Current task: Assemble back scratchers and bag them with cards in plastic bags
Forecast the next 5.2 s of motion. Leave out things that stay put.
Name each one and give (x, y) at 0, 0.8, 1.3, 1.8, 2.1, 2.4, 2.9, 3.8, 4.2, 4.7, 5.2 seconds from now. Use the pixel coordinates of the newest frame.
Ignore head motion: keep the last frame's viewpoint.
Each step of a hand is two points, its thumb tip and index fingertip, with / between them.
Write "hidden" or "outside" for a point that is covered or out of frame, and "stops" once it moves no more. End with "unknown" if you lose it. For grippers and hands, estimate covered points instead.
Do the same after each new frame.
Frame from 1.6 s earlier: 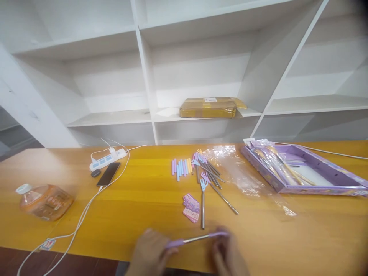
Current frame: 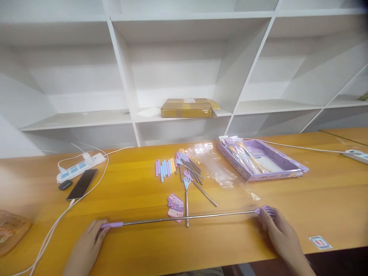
purple telescopic back scratcher with grip: (187, 218) (184, 214) (177, 222) (175, 222) (165, 173) (158, 174) (154, 172) (157, 177) (171, 197) (172, 191) (179, 180)
clear plastic bag: (221, 172) (221, 172) (221, 172) (221, 172) (221, 172) (221, 172) (217, 169) (212, 157) (161, 190) (160, 202) (142, 186)
left hand: (109, 227)/(109, 224) (132, 232)/(131, 229) (163, 230)/(159, 237) (161, 227)/(157, 240) (156, 181)/(155, 187) (152, 184)/(153, 191) (152, 183)/(155, 183) (159, 194)/(164, 194) (175, 230)/(180, 222) (172, 220)/(175, 225) (145, 183)/(145, 190)
right hand: (260, 209)/(261, 217) (247, 201)/(242, 203) (198, 216)/(192, 210) (205, 209)/(199, 200) (217, 158)/(214, 158) (216, 165)/(219, 163) (219, 164)/(219, 165) (195, 163)/(194, 165) (169, 200)/(169, 187) (166, 195)/(166, 201) (178, 182)/(173, 185)

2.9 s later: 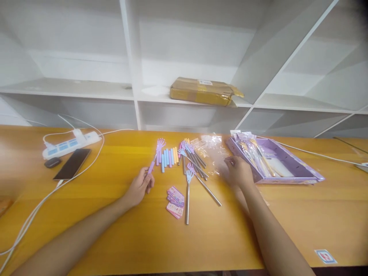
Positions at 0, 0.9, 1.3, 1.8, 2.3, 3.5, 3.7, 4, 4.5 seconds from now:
purple telescopic back scratcher with grip: (154, 160) (157, 167) (173, 193) (174, 185) (184, 174) (169, 184) (168, 184) (163, 187) (159, 182)
clear plastic bag: (224, 164) (235, 153) (164, 184) (160, 198) (140, 176) (139, 174) (139, 176) (145, 178) (142, 175)
left hand: (151, 173)/(154, 173) (159, 186)/(164, 186) (176, 233)/(180, 220) (172, 220)/(175, 223) (143, 173)/(143, 179) (147, 175)/(147, 177) (150, 178)/(150, 177) (155, 183)/(154, 180) (148, 175)/(149, 179)
right hand: (226, 160)/(226, 160) (208, 158)/(204, 158) (171, 196)/(172, 181) (169, 190)/(166, 196) (183, 176)/(175, 178) (173, 188)/(167, 186) (173, 188)/(167, 186) (171, 190)/(167, 178) (172, 185)/(172, 176)

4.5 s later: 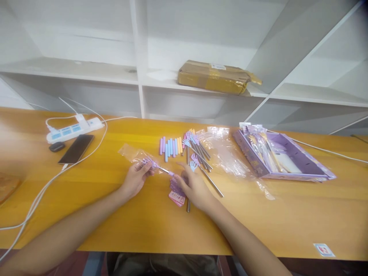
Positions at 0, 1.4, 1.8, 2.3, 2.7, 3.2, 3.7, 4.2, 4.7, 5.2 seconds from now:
purple telescopic back scratcher with grip: (162, 170) (147, 163) (148, 163) (148, 159) (152, 161) (154, 165) (153, 165) (168, 203) (172, 253) (174, 262)
clear plastic bag: (145, 163) (139, 158) (146, 162) (146, 157) (149, 157) (151, 161) (151, 162) (167, 199) (171, 245) (175, 255)
left hand: (151, 163)/(152, 167) (156, 168)/(158, 172) (164, 182)/(168, 185) (161, 178)/(163, 182) (162, 179)/(167, 188) (170, 197)/(170, 195) (169, 192)/(165, 199) (183, 256)/(178, 249) outside (176, 210)/(174, 193)
right hand: (175, 175)/(175, 165) (172, 181)/(175, 182) (168, 186)/(176, 186) (171, 194)/(167, 196) (167, 191)/(167, 189) (168, 187)/(171, 176) (167, 187)/(177, 190) (182, 249)/(179, 267) outside outside

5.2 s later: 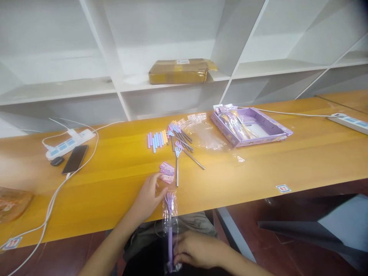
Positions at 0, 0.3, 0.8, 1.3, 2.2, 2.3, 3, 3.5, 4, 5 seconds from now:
purple telescopic back scratcher with grip: (170, 224) (170, 222) (166, 225) (165, 223) (166, 219) (165, 219) (164, 221) (163, 220) (165, 217) (164, 215)
clear plastic bag: (170, 219) (170, 218) (165, 221) (165, 219) (165, 215) (164, 215) (163, 217) (162, 217) (164, 213) (164, 211)
small purple printed card: (167, 169) (167, 169) (167, 169) (167, 169) (167, 168) (167, 168) (167, 165) (156, 189) (160, 171) (158, 169)
left hand: (165, 187)/(163, 175) (167, 189)/(169, 182) (159, 187)/(160, 190) (158, 184)/(156, 196) (158, 185)/(155, 177) (157, 186)/(155, 177) (153, 181)/(153, 181) (150, 180)/(152, 181) (156, 188)/(154, 184) (142, 181)/(156, 174)
right hand: (174, 267)/(172, 270) (174, 262)/(175, 262) (193, 178)/(196, 183) (166, 166)/(172, 164) (168, 169)/(167, 163) (168, 169)/(167, 163) (170, 163)/(170, 164) (164, 190)/(159, 189) (161, 173)/(162, 174) (164, 169)/(162, 166)

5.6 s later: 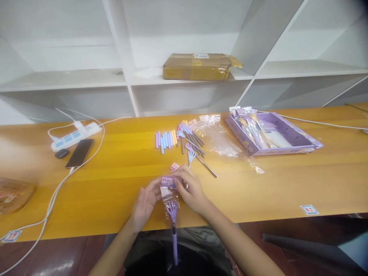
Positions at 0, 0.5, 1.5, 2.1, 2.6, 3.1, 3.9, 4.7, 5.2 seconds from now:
purple telescopic back scratcher with grip: (174, 228) (174, 228) (172, 229) (171, 230) (171, 229) (173, 229) (177, 241) (280, 115) (256, 127)
clear plastic bag: (173, 223) (173, 223) (171, 223) (171, 224) (170, 224) (172, 222) (175, 233) (280, 111) (254, 124)
small purple printed card: (168, 182) (168, 186) (167, 190) (166, 191) (163, 194) (167, 194) (173, 205) (284, 86) (246, 108)
left hand: (143, 186)/(166, 179) (142, 181)/(167, 178) (142, 183)/(166, 177) (143, 183)/(164, 176) (167, 196)/(169, 183) (168, 194)/(169, 187) (170, 204)/(173, 193) (167, 199)/(171, 186) (170, 203)/(174, 190)
right hand: (176, 179)/(168, 178) (175, 179)/(167, 180) (177, 183)/(170, 185) (174, 183)/(173, 172) (169, 194)/(165, 196) (166, 195)/(172, 193) (173, 257)/(173, 236) (277, 107)/(279, 111) (250, 119)/(256, 115)

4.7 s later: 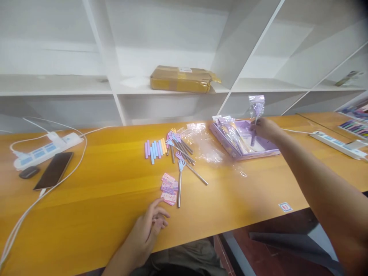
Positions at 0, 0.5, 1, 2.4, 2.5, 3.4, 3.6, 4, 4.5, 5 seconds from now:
purple telescopic back scratcher with grip: (255, 125) (237, 135) (233, 135) stops
clear plastic bag: (255, 121) (235, 132) (232, 133) stops
small purple printed card: (256, 100) (228, 118) stops
purple handle grip: (146, 150) (146, 150) (146, 150) (141, 149) (141, 149) (134, 151) (136, 153) (154, 196) (152, 202) (159, 208)
metal scratcher rod with purple claw: hidden hidden hidden (187, 148) (187, 148) (197, 135) (208, 135) (214, 176) (211, 202) (204, 205)
left hand: (160, 216)/(163, 199) (163, 220)/(167, 203) (165, 218)/(167, 204) (144, 155)/(146, 152) (144, 155)/(146, 154) (134, 155)/(132, 146) (130, 154)/(132, 151) (142, 198)/(149, 196) (148, 205)/(150, 203) (150, 208)/(155, 207)
right hand: (252, 118)/(254, 121) (232, 127)/(236, 124) (231, 141)/(231, 134) (188, 152)/(188, 151) (187, 152)/(188, 152) (198, 146)/(197, 147) (202, 143)/(199, 144) (208, 176)/(200, 181) (212, 195)/(202, 199) (206, 198)/(195, 204)

